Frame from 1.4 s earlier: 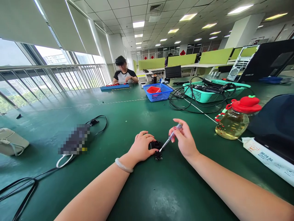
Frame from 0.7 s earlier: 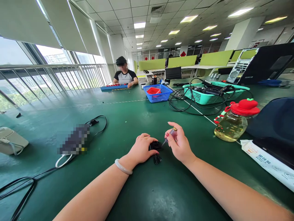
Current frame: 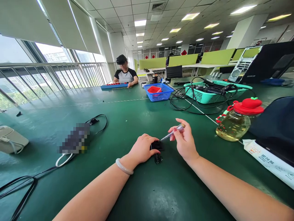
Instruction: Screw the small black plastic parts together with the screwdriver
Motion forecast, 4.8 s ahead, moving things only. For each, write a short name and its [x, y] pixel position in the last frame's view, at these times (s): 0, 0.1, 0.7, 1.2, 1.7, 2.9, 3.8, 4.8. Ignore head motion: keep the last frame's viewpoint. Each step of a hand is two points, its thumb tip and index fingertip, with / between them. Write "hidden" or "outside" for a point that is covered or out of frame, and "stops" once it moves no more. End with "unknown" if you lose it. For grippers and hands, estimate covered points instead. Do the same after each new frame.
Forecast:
silver screwdriver: [173, 132] [177, 131] [163, 145] [175, 133] [170, 135] [175, 137] stops
black plastic housing: [156, 145] [156, 146] [155, 146] [156, 147] [156, 145] hidden [129, 169] [60, 171]
left hand: [160, 153]/[160, 142] [160, 153]/[159, 142] [159, 151]/[158, 145] [160, 152]/[158, 142] [159, 151]/[160, 140] [165, 160]/[165, 147] [134, 171]/[133, 168] [55, 181]/[63, 173]
right hand: [175, 128]/[176, 121] [179, 128]/[180, 121] [162, 146]/[157, 138] [176, 128]/[176, 122] [171, 130]/[172, 124] [177, 125]/[178, 122] stops

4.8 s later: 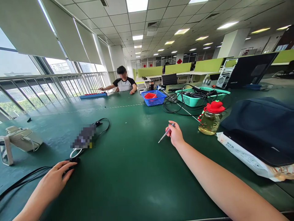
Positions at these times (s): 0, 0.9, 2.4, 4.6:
left hand: [71, 168]/[76, 163] [71, 160]/[74, 155] [75, 162]/[77, 156] [77, 162]/[78, 159]

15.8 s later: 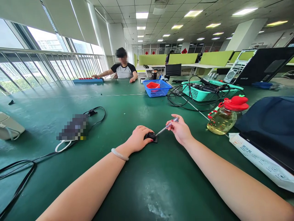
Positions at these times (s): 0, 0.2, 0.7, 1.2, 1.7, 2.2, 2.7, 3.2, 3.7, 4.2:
black plastic housing: [151, 137] [150, 137] [151, 136] [151, 137] [151, 137] [151, 137] [153, 143] [157, 147] [157, 148] [155, 144]
left hand: [152, 139]/[154, 134] [152, 139]/[153, 134] [152, 139]/[153, 134] [152, 139]/[153, 134] [152, 139]/[153, 134] [152, 139]/[153, 134] [156, 149]/[157, 141] [156, 153]/[159, 144] [157, 154]/[159, 145] [157, 151]/[159, 143]
right hand: [169, 120]/[172, 116] [168, 120]/[172, 117] [169, 120]/[173, 115] [170, 121]/[174, 115] [168, 119]/[172, 113] [166, 120]/[169, 118] [165, 121]/[168, 115] [165, 121]/[164, 117] [164, 124]/[165, 119] [166, 121]/[168, 119]

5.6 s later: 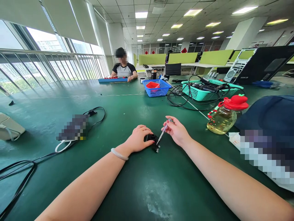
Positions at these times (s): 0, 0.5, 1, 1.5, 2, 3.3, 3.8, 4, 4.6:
silver screwdriver: [164, 131] [167, 127] [162, 129] [166, 125] [160, 139] [159, 132] [163, 131] [166, 130] [166, 133]
black plastic housing: [151, 139] [150, 136] [150, 137] [150, 137] [149, 137] [149, 136] [150, 133] [149, 130] [144, 131]
left hand: [153, 142]/[154, 136] [153, 142]/[152, 134] [152, 142]/[151, 134] [152, 143]/[152, 134] [152, 142]/[151, 134] [153, 143]/[150, 135] [152, 137]/[151, 130] [150, 134]/[151, 127] [143, 131]/[145, 128]
right hand: [165, 120]/[167, 117] [168, 118]/[172, 114] [162, 129]/[163, 119] [165, 123]/[168, 114] [160, 139]/[158, 132] [158, 133]/[153, 125] [163, 132]/[163, 125] [166, 131]/[171, 122] [166, 127]/[167, 118]

